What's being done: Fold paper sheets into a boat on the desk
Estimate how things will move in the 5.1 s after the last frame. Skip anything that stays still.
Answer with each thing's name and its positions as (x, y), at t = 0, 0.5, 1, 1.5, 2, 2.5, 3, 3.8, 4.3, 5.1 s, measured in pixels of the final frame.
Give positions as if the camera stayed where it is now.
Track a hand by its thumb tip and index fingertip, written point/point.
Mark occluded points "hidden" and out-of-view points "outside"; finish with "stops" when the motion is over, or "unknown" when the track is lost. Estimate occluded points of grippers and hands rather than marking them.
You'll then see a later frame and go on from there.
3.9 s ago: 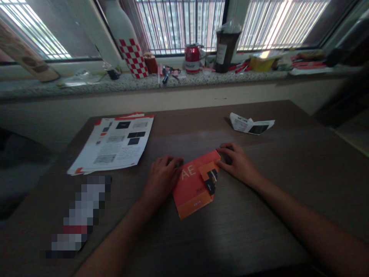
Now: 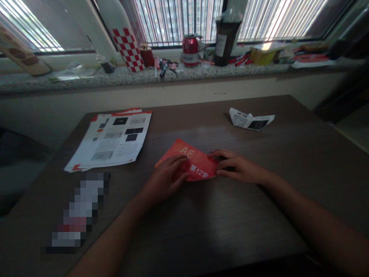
red-orange folded paper sheet: (187, 162) (189, 167) (188, 174) (190, 174) (191, 173) (193, 180) (193, 179) (194, 181) (192, 204) (198, 181)
left hand: (188, 174)/(191, 161) (195, 186)/(198, 166) (202, 194)/(207, 172) (204, 195)/(208, 171) (200, 185)/(200, 163) (173, 160)/(176, 160) (173, 159)/(175, 158) (174, 160)/(176, 160) (194, 172)/(196, 173) (185, 159)/(187, 164)
right hand: (218, 175)/(215, 175) (218, 171)/(211, 159) (217, 164)/(213, 153) (214, 161)/(214, 155) (215, 158)/(214, 157) (216, 158)/(217, 155) (217, 157)/(218, 158) (218, 158)/(217, 157) (210, 169)/(211, 167) (212, 160)/(213, 158)

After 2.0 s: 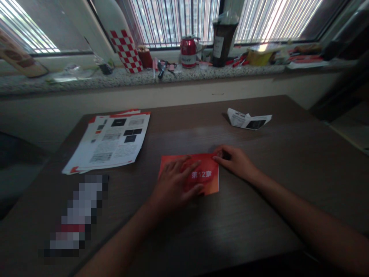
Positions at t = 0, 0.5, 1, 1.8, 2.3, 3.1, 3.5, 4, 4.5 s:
red-orange folded paper sheet: (190, 173) (193, 180) (193, 179) (194, 181) (191, 204) (197, 181) (200, 182) (197, 181) (197, 180)
left hand: (200, 185)/(199, 163) (173, 160)/(175, 160) (172, 159)/(174, 159) (173, 161)/(175, 161) (193, 172)/(195, 173) (184, 160)/(186, 165) (185, 161)/(187, 166) (183, 161)/(184, 166) (183, 161)/(184, 167)
right hand: (214, 158)/(213, 157) (215, 158)/(216, 155) (216, 157)/(217, 158) (216, 158)/(216, 157) (209, 169)/(210, 167) (211, 160)/(212, 158) (213, 157)/(212, 157) (220, 152)/(215, 158) (222, 146)/(217, 154)

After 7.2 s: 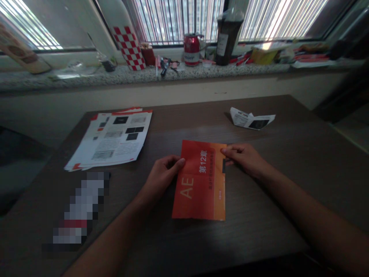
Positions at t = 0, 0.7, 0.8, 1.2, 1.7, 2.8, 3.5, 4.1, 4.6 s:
red-orange folded paper sheet: (201, 179) (198, 175) (199, 174) (197, 175) (193, 179) (189, 198) (188, 187) (187, 174) (187, 176)
left hand: (186, 160)/(187, 166) (183, 157)/(184, 162) (183, 157)/(184, 163) (183, 157)/(184, 161) (183, 158)/(184, 163) (191, 169)/(190, 172) (192, 162)/(192, 163) (203, 197)/(203, 180) (206, 200)/(204, 182)
right hand: (221, 151)/(221, 156) (216, 160)/(218, 167) (217, 160)/(218, 165) (216, 164)/(220, 169) (220, 154)/(218, 148) (218, 169)/(205, 166) (216, 169)/(206, 167) (216, 169)/(209, 166) (218, 169)/(211, 167)

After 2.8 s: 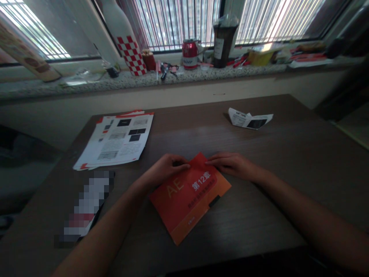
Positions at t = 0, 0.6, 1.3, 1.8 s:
red-orange folded paper sheet: (189, 195) (188, 185) (187, 173) (187, 175)
left hand: (191, 167)/(190, 171) (192, 161)/(192, 162) (202, 195)/(203, 178) (205, 197)/(203, 180)

